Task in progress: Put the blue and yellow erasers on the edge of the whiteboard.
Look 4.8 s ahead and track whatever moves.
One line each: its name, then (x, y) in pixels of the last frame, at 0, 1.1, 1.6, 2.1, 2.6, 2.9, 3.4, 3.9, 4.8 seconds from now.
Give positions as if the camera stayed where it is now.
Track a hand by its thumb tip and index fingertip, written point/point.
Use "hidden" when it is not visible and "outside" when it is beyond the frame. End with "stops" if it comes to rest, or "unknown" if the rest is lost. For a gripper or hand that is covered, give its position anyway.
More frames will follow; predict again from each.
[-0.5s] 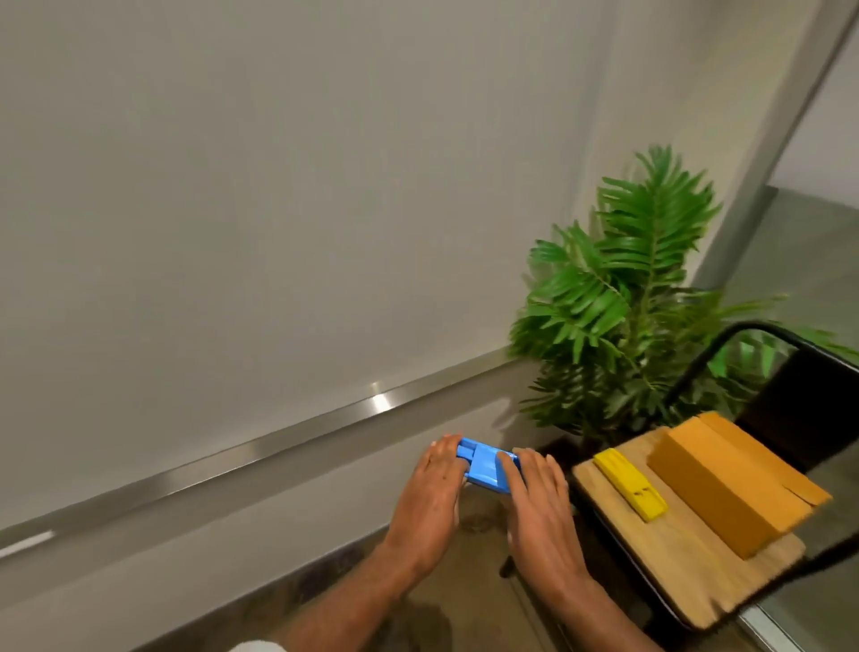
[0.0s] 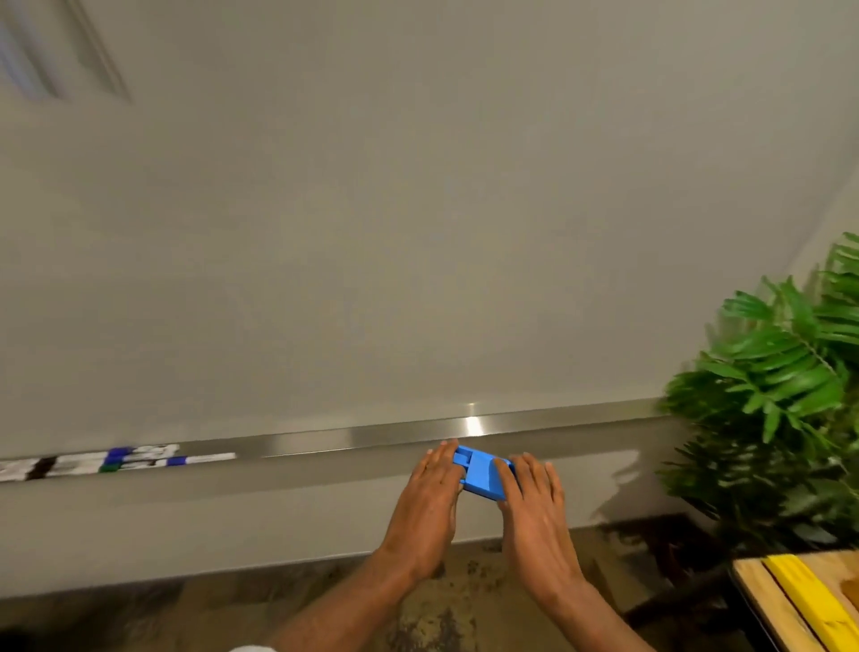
blue eraser: (483, 473) (307, 436) (297, 443) (300, 450) (302, 447) (298, 440) stops
left hand: (452, 485)/(456, 444) (283, 445)/(277, 421) (276, 468)/(273, 445) (283, 489)/(280, 459) (286, 489)/(281, 461) (281, 452)/(271, 441) (315, 437)/(299, 408) (451, 453)/(429, 412) (809, 581)/(781, 520)
right hand: (515, 532)/(503, 470) (335, 473)/(314, 430) (320, 476)/(303, 439) (320, 484)/(305, 443) (307, 469)/(302, 432) (306, 446)/(311, 424) (321, 438)/(345, 410) (459, 459)/(492, 424) (825, 603)/outside

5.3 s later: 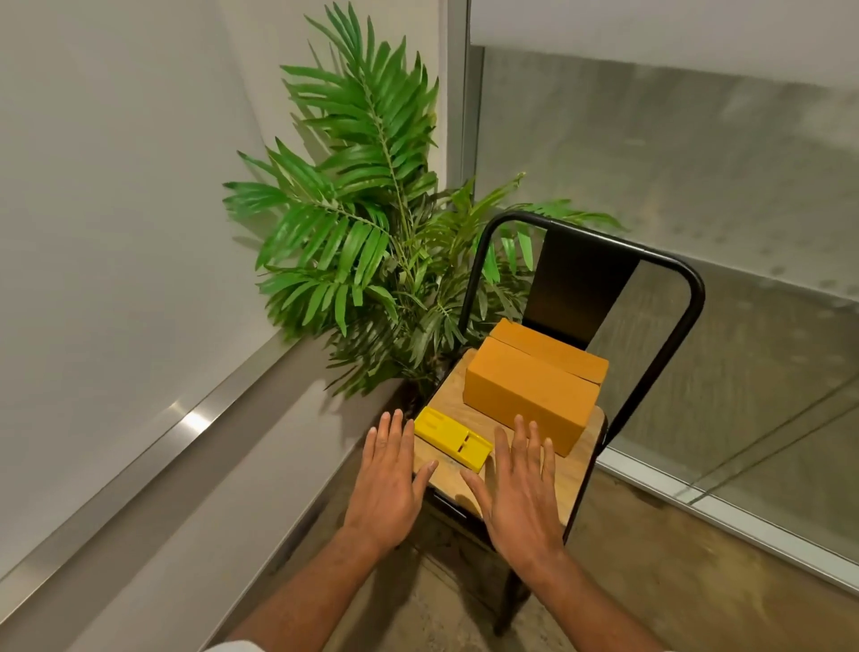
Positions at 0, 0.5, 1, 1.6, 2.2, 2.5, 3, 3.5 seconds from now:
yellow eraser: (452, 438) (452, 438) (442, 437) (309, 462) outside outside outside outside
left hand: (433, 459)/(409, 416) (436, 445)/(424, 414) (426, 444)/(428, 438) (286, 490)/(282, 464) outside outside outside outside
right hand: (468, 468)/(502, 432) (459, 456)/(477, 427) (462, 468)/(464, 437) (353, 492)/(333, 450) outside outside outside outside

